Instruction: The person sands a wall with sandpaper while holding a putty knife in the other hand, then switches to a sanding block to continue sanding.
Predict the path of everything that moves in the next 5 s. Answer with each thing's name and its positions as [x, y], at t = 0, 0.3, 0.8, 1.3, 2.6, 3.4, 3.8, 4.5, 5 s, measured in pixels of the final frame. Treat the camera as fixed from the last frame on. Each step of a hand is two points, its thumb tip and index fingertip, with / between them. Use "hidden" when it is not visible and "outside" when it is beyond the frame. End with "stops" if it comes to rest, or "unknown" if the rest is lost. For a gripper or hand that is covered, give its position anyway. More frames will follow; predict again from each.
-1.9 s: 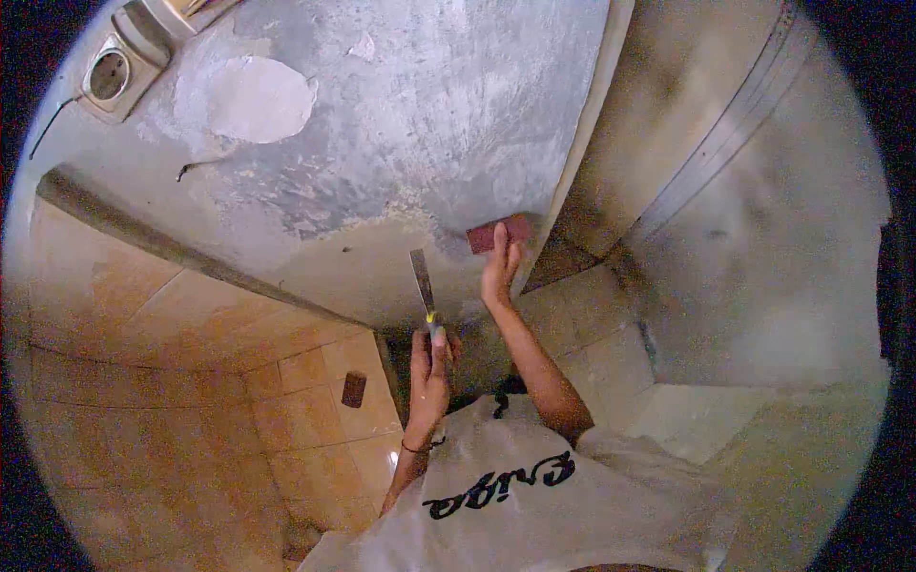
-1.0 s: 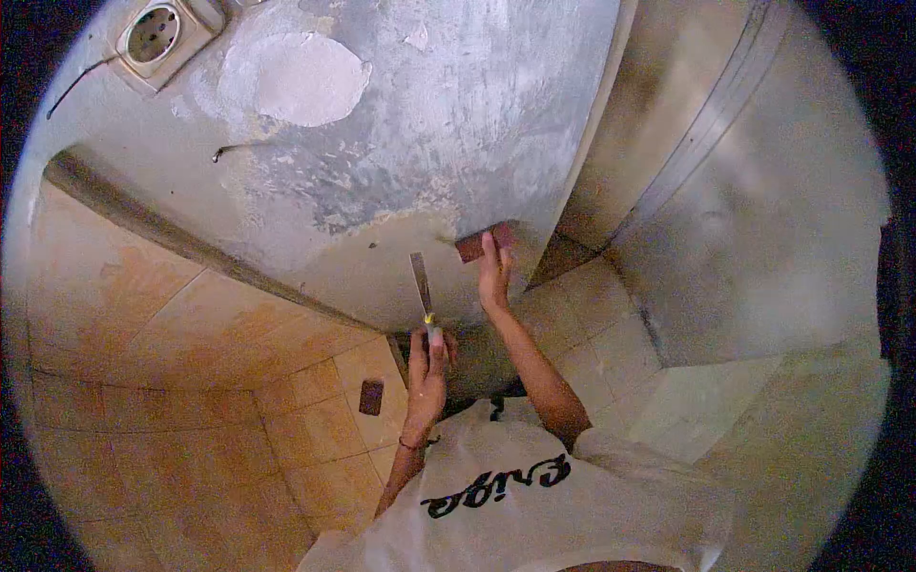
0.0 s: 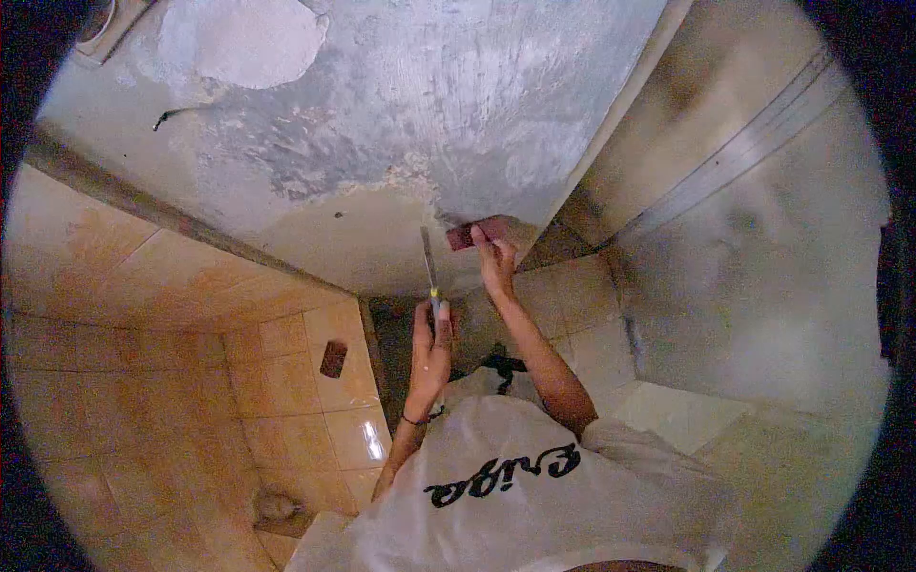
folded reddish sandpaper: [475, 232] [470, 234] [482, 243] [491, 238] [522, 239] [530, 234] [525, 239] [506, 227] [480, 241]
putty knife with grey-yellow handle: [434, 283] [443, 283] [434, 285] [429, 287] [447, 282] [444, 289] [437, 288] [417, 289] [390, 301]
left hand: [444, 309]/[441, 306] [452, 309]/[448, 306] [445, 309]/[444, 308] [436, 314]/[430, 310] [465, 311]/[446, 299] [460, 318]/[458, 317] [451, 314]/[449, 315] [428, 315]/[430, 310] [401, 327]/[403, 324]
right hand: [474, 231]/[477, 242] [483, 245]/[488, 240] [483, 237]/[484, 243] [492, 233]/[495, 235] [527, 228]/[528, 226] [530, 226]/[537, 217] [530, 230]/[529, 224] [509, 224]/[519, 226] [480, 235]/[488, 230]

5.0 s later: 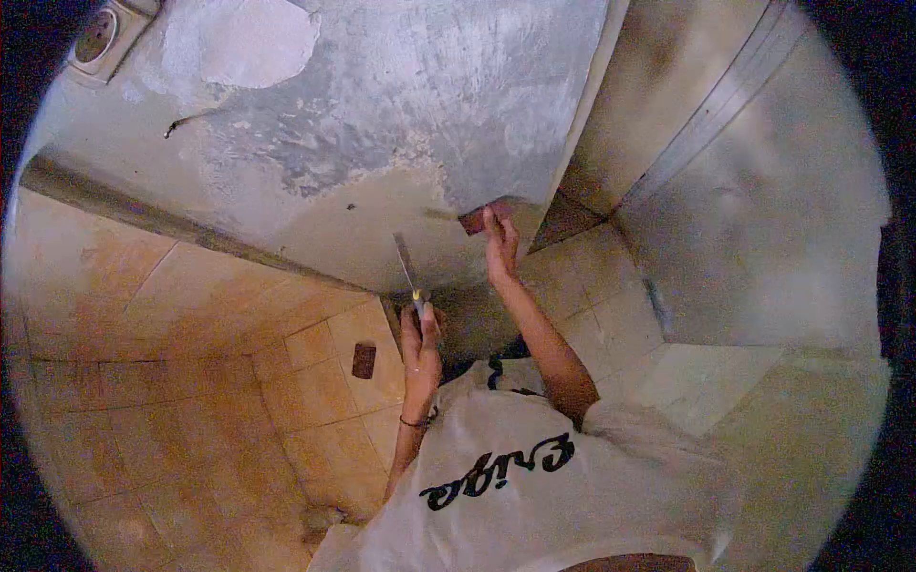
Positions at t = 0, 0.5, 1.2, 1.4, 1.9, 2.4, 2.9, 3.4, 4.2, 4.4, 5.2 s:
folded reddish sandpaper: [485, 217] [477, 215] [514, 214] [520, 208] [529, 207] [531, 201] [525, 183] [543, 167] [548, 162] [544, 157] [545, 132]
putty knife with grey-yellow handle: [414, 285] [405, 290] [426, 277] [445, 268] [461, 257] [447, 267] [417, 289] [408, 291] [421, 286] [428, 283] [420, 282]
left hand: [431, 308]/[431, 306] [417, 311]/[420, 314] [442, 303]/[440, 297] [466, 294]/[458, 289] [477, 276]/[471, 277] [461, 290]/[460, 287] [427, 316]/[421, 313] [420, 314]/[421, 310] [434, 309]/[435, 309] [439, 307]/[439, 304] [432, 308]/[431, 303]
right hand: [485, 211]/[491, 207] [481, 205]/[477, 207] [516, 202]/[518, 201] [520, 201]/[521, 196] [533, 198]/[533, 193] [540, 189]/[541, 185] [520, 178]/[538, 176] [548, 154]/[553, 152] [551, 145]/[560, 146] [548, 142]/[562, 145] [544, 117]/[561, 120]

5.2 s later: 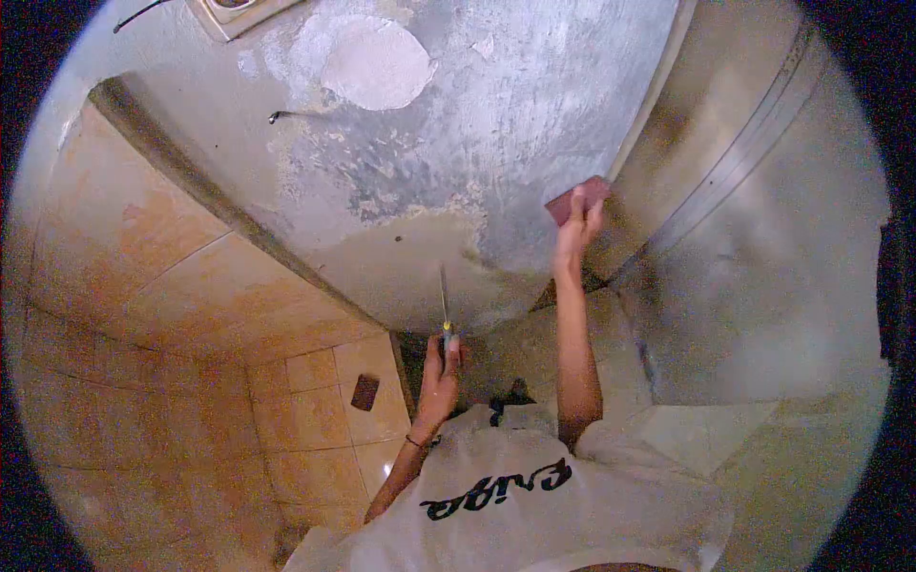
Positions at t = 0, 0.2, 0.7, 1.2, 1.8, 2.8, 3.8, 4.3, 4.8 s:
folded reddish sandpaper: [577, 199] [567, 191] [560, 175] [566, 167] [562, 141] [441, 181] [392, 181] [373, 148] [336, 137]
putty knife with grey-yellow handle: [447, 319] [449, 317] [458, 310] [469, 289] [475, 275] [374, 301] [365, 315] [373, 316] [355, 329]
left hand: [456, 344]/[452, 340] [454, 341]/[449, 335] [468, 341]/[457, 333] [476, 320]/[478, 320] [487, 305]/[491, 309] [382, 331]/[391, 327] [374, 345]/[382, 340] [386, 346]/[394, 341] [366, 359]/[378, 358]
right hand: [579, 186]/[592, 189] [575, 179]/[589, 177] [544, 175]/[553, 166] [549, 167]/[549, 164] [546, 149]/[551, 139] [417, 201]/[421, 193] [374, 204]/[378, 193] [350, 170]/[366, 160] [325, 154]/[340, 153]

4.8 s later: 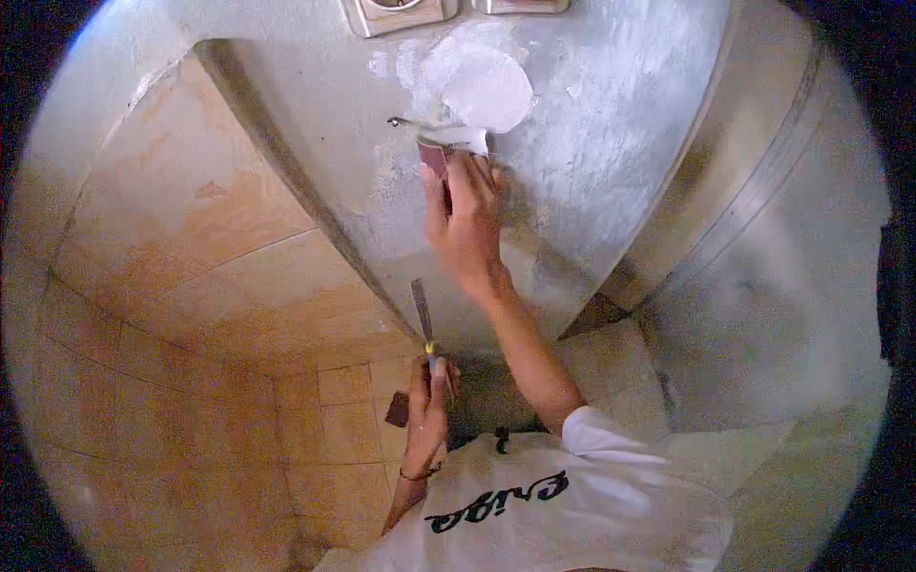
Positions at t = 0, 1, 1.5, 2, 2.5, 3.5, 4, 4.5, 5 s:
folded reddish sandpaper: [449, 150] [451, 145] [407, 216] [364, 221] [358, 212] [362, 234] [403, 213] [490, 200] [524, 209]
putty knife with grey-yellow handle: [428, 337] [444, 335] [433, 347] [435, 361] [427, 363] [431, 370] [432, 360] [431, 347] [466, 336]
left hand: [440, 366]/[447, 367] [458, 363]/[459, 356] [445, 374]/[448, 369] [446, 380]/[449, 376] [440, 383]/[445, 383] [440, 391]/[438, 383] [443, 383]/[445, 378] [448, 371]/[447, 368] [485, 362]/[484, 362]
right hand: [441, 164]/[449, 165] [421, 175]/[431, 176] [397, 237]/[402, 229] [353, 248]/[362, 243] [340, 235]/[350, 233] [346, 251]/[358, 251] [392, 230]/[397, 224] [481, 197]/[476, 190] [521, 207]/[522, 201]

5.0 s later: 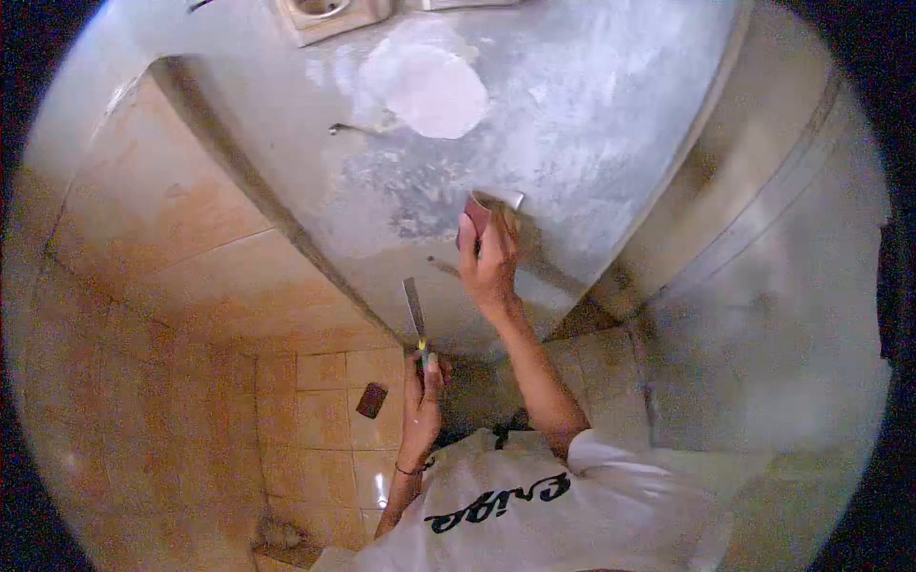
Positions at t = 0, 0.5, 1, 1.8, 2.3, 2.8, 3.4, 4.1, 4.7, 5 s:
folded reddish sandpaper: [484, 216] [593, 219] [617, 197] [617, 193] [618, 206] [607, 222] [607, 223] [594, 215] [620, 220] [614, 225]
putty knife with grey-yellow handle: [421, 335] [472, 331] [494, 327] [483, 329] [456, 327] [465, 324] [498, 316] [495, 321] [513, 313] [522, 299]
left hand: [435, 363]/[438, 361] [485, 359]/[485, 356] [506, 352]/[507, 349] [497, 357]/[498, 359] [464, 356]/[467, 355] [475, 354]/[477, 356] [508, 344]/[508, 342] [507, 351]/[504, 348] [522, 340]/[522, 340] [535, 324]/[534, 327]
right hand: [479, 214]/[483, 207] [592, 211]/[587, 210] [623, 193]/[615, 188] [628, 187]/[621, 179] [624, 192]/[629, 183] [621, 214]/[619, 209] [618, 213]/[613, 202] [598, 209]/[589, 205] [633, 210]/[623, 201] [622, 215]/[615, 209]

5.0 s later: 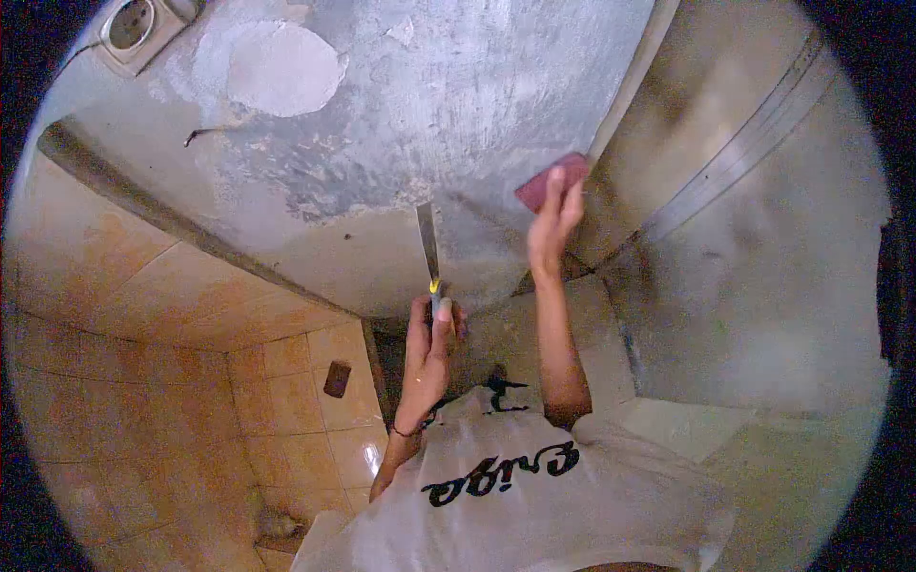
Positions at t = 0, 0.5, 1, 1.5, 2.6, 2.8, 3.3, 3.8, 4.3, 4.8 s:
folded reddish sandpaper: [551, 182] [570, 159] [505, 176] [483, 199] [518, 198] [539, 190] [555, 198] [549, 197] [532, 202] [505, 201]
putty knife with grey-yellow handle: [434, 275] [440, 278] [406, 288] [373, 290] [394, 284] [410, 282] [450, 278] [447, 287] [419, 295] [405, 292]
left hand: [445, 303]/[452, 304] [448, 311]/[455, 309] [416, 319]/[425, 319] [380, 323]/[390, 321] [400, 315]/[409, 315] [418, 312]/[425, 307] [461, 308]/[464, 303] [457, 322]/[459, 317] [428, 325]/[432, 320] [410, 326]/[417, 316]
right hand: [557, 170]/[555, 162] [582, 149]/[571, 142] [512, 169]/[510, 163] [481, 192]/[484, 183] [528, 188]/[528, 179] [552, 181]/[542, 177] [570, 187]/[569, 177] [556, 188]/[551, 183] [547, 192]/[539, 190] [505, 195]/[504, 193]

